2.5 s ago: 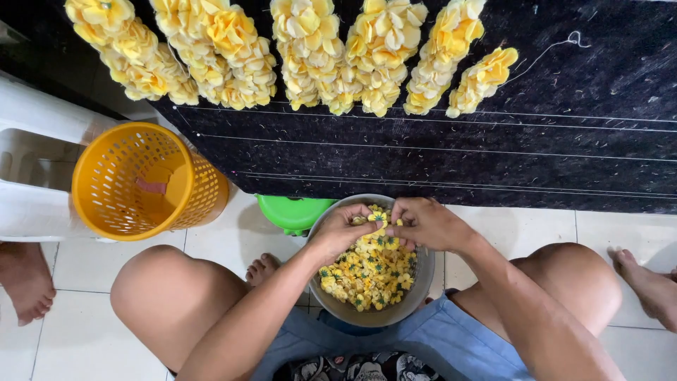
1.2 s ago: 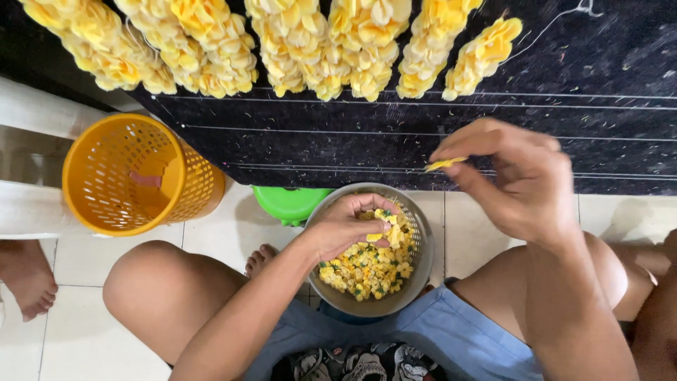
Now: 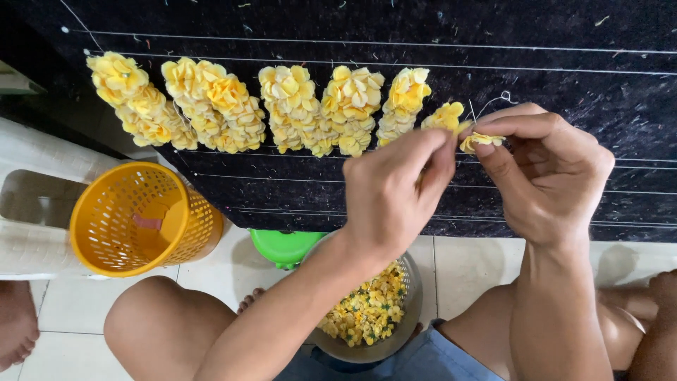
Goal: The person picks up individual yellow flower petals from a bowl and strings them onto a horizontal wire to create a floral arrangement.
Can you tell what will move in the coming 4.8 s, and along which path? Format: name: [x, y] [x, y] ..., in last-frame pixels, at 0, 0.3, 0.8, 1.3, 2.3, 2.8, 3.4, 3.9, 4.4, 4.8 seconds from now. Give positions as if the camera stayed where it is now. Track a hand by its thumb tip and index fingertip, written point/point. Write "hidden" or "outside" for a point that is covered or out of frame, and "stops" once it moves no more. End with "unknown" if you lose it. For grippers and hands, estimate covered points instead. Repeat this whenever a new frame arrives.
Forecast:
handful of yellow flowers: [371, 221] [370, 202] [380, 193] [396, 206] [399, 173] [400, 157] [392, 162] [396, 202] [394, 181] [407, 148]
yellow flower: [481, 141] [450, 127] [449, 110] hidden hidden hidden hidden hidden hidden hidden
yellow flower: hidden [416, 188] [443, 161] [454, 100] [451, 100] hidden hidden hidden hidden hidden
yellow flower: hidden hidden hidden hidden [481, 172] [478, 121] [451, 93] [451, 93] [451, 93] hidden
yellow flower: hidden hidden hidden hidden hidden hidden hidden [430, 216] [485, 136] [457, 104]
left hand: [450, 141]/[451, 147] [409, 190]/[404, 187] [418, 195]/[413, 169] [426, 221]/[429, 203] [411, 171]/[439, 147] [427, 126]/[417, 114] [433, 128]/[425, 132] [426, 173]/[428, 210] [435, 136]/[433, 133] [434, 111]/[432, 116]
right hand: [476, 139]/[482, 131] [451, 128]/[463, 124] [444, 156]/[452, 156] [443, 96]/[464, 111] [492, 180]/[496, 165] [475, 117]/[475, 113] [467, 89]/[485, 117] [442, 209]/[447, 209] [483, 134]/[483, 122] [459, 108]/[468, 98]

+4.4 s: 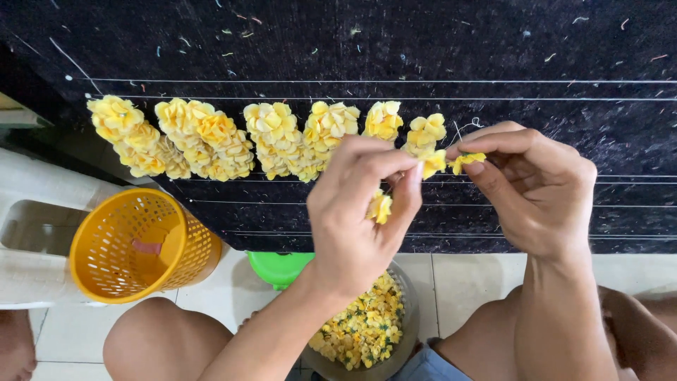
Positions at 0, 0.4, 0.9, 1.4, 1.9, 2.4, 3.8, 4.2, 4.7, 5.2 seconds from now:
grey plastic colander of yellow flowers: [358, 321] [358, 321] [358, 321] [358, 321] [358, 321] [358, 321] [357, 313] [364, 315] [398, 314] [398, 314]
handful of yellow flowers: [380, 206] [395, 174] [395, 190] [370, 237] [417, 242] hidden hidden hidden hidden hidden
yellow flower: [468, 162] [440, 132] [437, 118] stops
yellow flower: hidden hidden hidden [460, 211] [452, 184] [450, 172] hidden hidden hidden hidden
yellow flower: hidden hidden hidden hidden hidden [442, 220] hidden hidden [451, 161] [451, 161]
left hand: [417, 165]/[414, 163] [419, 139]/[417, 144] [419, 197]/[419, 173] [409, 225]/[396, 230] [419, 244]/[433, 238] [433, 227]/[438, 221] [354, 304]/[360, 289] [355, 313]/[365, 293] [378, 303]/[383, 289] [385, 293]/[377, 270]
right hand: [465, 161]/[464, 150] [442, 136]/[451, 127] [467, 120]/[464, 112] [460, 209]/[460, 205] [455, 181]/[461, 180] [442, 220]/[442, 221] [406, 287]/[414, 287] [424, 293]/[433, 301] [397, 286]/[395, 271] [393, 283]/[399, 287]

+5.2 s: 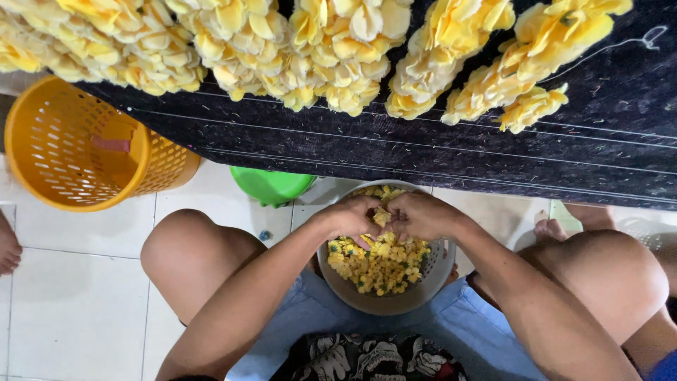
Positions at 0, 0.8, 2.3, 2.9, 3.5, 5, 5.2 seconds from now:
handful of yellow flowers: [380, 216] [409, 238] [466, 215] [455, 218] [477, 219] hidden [494, 199]
yellow flower: hidden [582, 163] [560, 105] hidden hidden hidden hidden
yellow flower: hidden hidden [596, 160] [591, 94] hidden hidden hidden
yellow flower: hidden hidden hidden [531, 221] [601, 79] hidden hidden
yellow flower: hidden hidden hidden hidden hidden [659, 68] [661, 43]
left hand: [381, 235]/[375, 204] [424, 252]/[424, 245] [493, 222]/[502, 191] [509, 227]/[507, 198] [518, 228]/[514, 200] [595, 65]/[529, 109] [617, 175]/[571, 179]
right hand: [392, 227]/[398, 232] [578, 153]/[584, 148] [569, 149]/[590, 137] [518, 242]/[527, 219] [585, 99]/[633, 117] [652, 62]/outside [641, 26]/outside

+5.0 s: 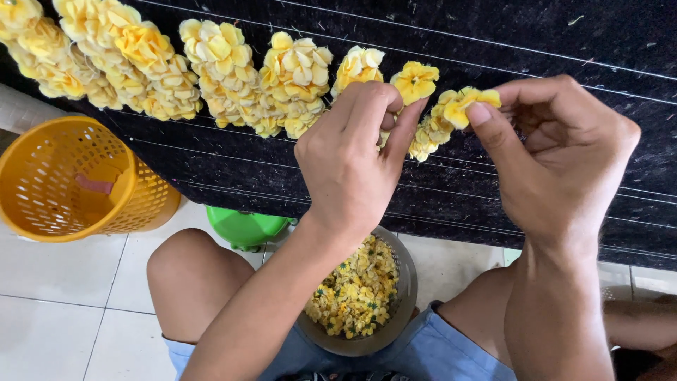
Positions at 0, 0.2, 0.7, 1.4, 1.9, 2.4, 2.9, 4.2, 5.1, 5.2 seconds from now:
handful of yellow flowers: hidden [374, 170] [388, 226] [408, 144] [379, 202] [376, 211] [383, 231] hidden hidden hidden
yellow flower: [471, 106] [473, 94] [470, 92] [470, 92] hidden hidden hidden hidden hidden hidden
yellow flower: hidden hidden hidden [488, 176] [468, 128] [470, 86] stops
yellow flower: hidden hidden hidden hidden [413, 184] [426, 196] [434, 167] [429, 136] hidden hidden
yellow flower: hidden hidden hidden hidden hidden hidden hidden hidden [436, 154] [430, 135]
left hand: [424, 96]/[393, 119] [433, 150]/[417, 158] [394, 175]/[409, 171] [464, 114]/[450, 77] [411, 183]/[408, 159] [425, 194]/[417, 156] [399, 225]/[403, 219] [370, 303]/[373, 290] [394, 278]/[393, 270] [392, 281]/[398, 270]
right hand: [468, 103]/[490, 96] [463, 85]/[489, 99] [398, 260]/[406, 211] [479, 174]/[481, 162] [468, 128]/[477, 115] [466, 112]/[494, 139] [433, 165]/[433, 159] [386, 240]/[395, 242] [433, 154]/[435, 145] [433, 140]/[439, 126]

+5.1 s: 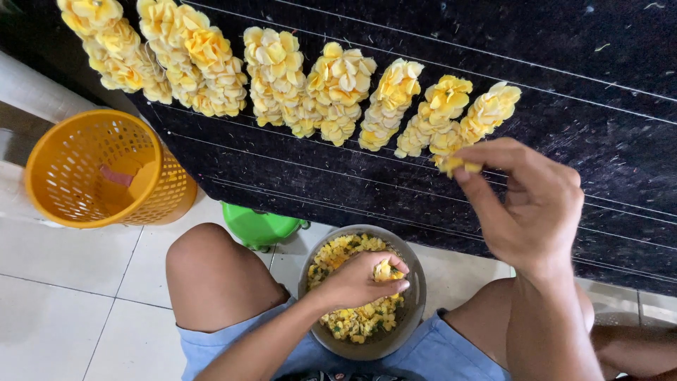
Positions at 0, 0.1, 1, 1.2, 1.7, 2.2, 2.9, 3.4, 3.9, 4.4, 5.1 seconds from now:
handful of yellow flowers: [387, 272] [392, 275] [400, 251] [404, 249] [424, 255] [432, 231] [444, 249] [428, 228] [424, 223] [452, 217] hidden
yellow flower: [461, 165] [455, 148] [455, 139] [455, 139] [455, 139] [455, 139] hidden hidden hidden hidden hidden
yellow flower: hidden hidden [491, 195] [486, 182] [488, 164] [488, 164] hidden hidden hidden hidden hidden
yellow flower: hidden hidden hidden hidden [449, 256] [503, 182] [491, 161] [492, 163] hidden hidden hidden
yellow flower: hidden hidden hidden hidden hidden hidden hidden [505, 196] [503, 153] hidden hidden
yellow flower: hidden hidden hidden hidden hidden hidden hidden hidden [464, 224] [510, 174] [512, 146]
left hand: [408, 283]/[406, 276] [406, 287]/[412, 277] [425, 270]/[430, 258] [433, 261]/[440, 251] [435, 257]/[463, 246] [433, 244]/[445, 228] [452, 256]/[446, 242] [450, 247]/[439, 241] [458, 235]/[454, 226] [458, 221]/[465, 216] [480, 215]/[470, 167]
right hand: [459, 164]/[462, 156] [459, 151]/[465, 139] [489, 195]/[489, 188] [491, 180]/[491, 172] [467, 228]/[471, 234] [500, 179]/[500, 173] [484, 165]/[513, 169] [498, 196]/[504, 187] [489, 199]/[498, 208] [509, 170]/[508, 162] [523, 162]/[527, 158]

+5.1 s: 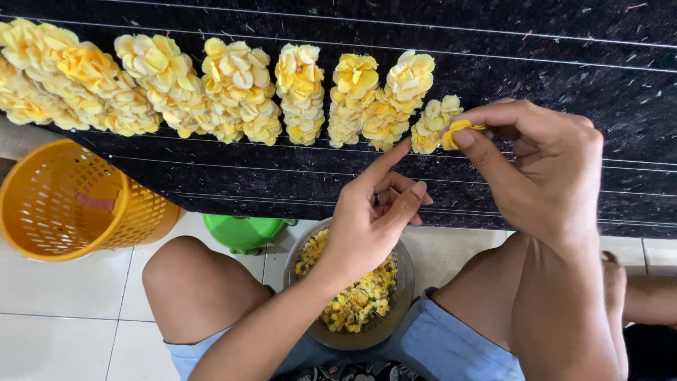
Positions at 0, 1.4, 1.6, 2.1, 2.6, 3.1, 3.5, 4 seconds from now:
handful of yellow flowers: hidden [378, 265] [390, 238] [384, 217] [406, 173] hidden hidden hidden
yellow flower: hidden [441, 150] [454, 132] [445, 92] hidden hidden hidden hidden
yellow flower: hidden hidden hidden [411, 208] [458, 98] [451, 86] hidden hidden
yellow flower: hidden hidden hidden hidden hidden [479, 124] [459, 63] [456, 65]
left hand: [423, 192]/[411, 140] [375, 271]/[375, 262] [388, 246]/[387, 241] [396, 228]/[394, 218] [419, 179]/[411, 145] [414, 193]/[423, 180] [348, 309]/[371, 286] [367, 298]/[370, 289]
right hand: [456, 128]/[459, 123] [454, 140]/[461, 143] [454, 126]/[455, 125] [406, 220]/[403, 193] [456, 95]/[461, 85] [474, 120]/[486, 114] [450, 60]/[470, 73] [506, 109]/[493, 94]

